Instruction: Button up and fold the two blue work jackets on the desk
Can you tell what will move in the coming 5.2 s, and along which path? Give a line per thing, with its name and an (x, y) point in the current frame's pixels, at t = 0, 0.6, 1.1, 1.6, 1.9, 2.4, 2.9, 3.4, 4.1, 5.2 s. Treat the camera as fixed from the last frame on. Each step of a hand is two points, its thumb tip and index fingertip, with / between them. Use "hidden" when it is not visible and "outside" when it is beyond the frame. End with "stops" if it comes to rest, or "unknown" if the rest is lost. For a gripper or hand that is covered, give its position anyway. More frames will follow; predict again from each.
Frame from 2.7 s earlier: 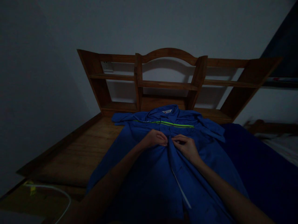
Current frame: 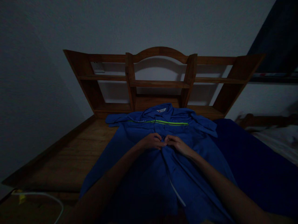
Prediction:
blue work jacket with neon stripe: (162, 154) (161, 153) (159, 162) (160, 166) (160, 168) (162, 167) (160, 174) (159, 175) (159, 173) (159, 171)
right hand: (167, 143)/(167, 144) (170, 133)/(176, 140) (167, 146)/(170, 149) (177, 181)/(178, 175) (189, 179)/(189, 174) (191, 182)/(186, 176) (166, 216)/(163, 202) (169, 216)/(166, 208) (166, 214)/(165, 210) (166, 214)/(165, 206)

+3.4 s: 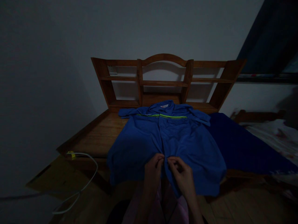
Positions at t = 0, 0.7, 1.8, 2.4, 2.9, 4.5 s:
left hand: (162, 159)/(166, 160) (166, 158)/(165, 159) (164, 158)/(161, 156) (165, 158)/(163, 157) (168, 160)/(165, 157) (125, 136)/(120, 136)

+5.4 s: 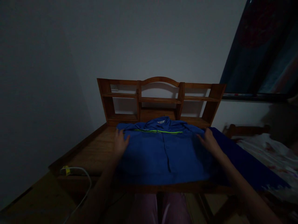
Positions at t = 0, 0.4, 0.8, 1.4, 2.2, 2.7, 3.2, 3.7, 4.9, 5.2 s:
left hand: (130, 135)/(126, 130) (168, 166)/(171, 165) (170, 165)/(173, 162) (174, 170)/(175, 167) (168, 178)/(168, 177) (166, 178)/(167, 176) (165, 178)/(171, 178) (163, 175)/(166, 179) (167, 176)/(168, 176) (168, 176)/(166, 177)
right hand: (199, 134)/(202, 130) (173, 175)/(172, 166) (178, 172)/(174, 168) (184, 161)/(184, 163) (179, 176)/(175, 175) (174, 178)/(172, 177) (179, 177)/(176, 176) (173, 179)/(169, 177) (173, 178)/(173, 178) (172, 179)/(171, 180)

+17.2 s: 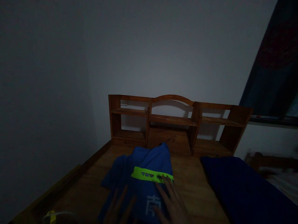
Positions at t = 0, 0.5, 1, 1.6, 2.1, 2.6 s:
right hand: (158, 208)/(158, 184) (162, 169)/(159, 166) (153, 161)/(154, 152) (155, 158)/(158, 149) stops

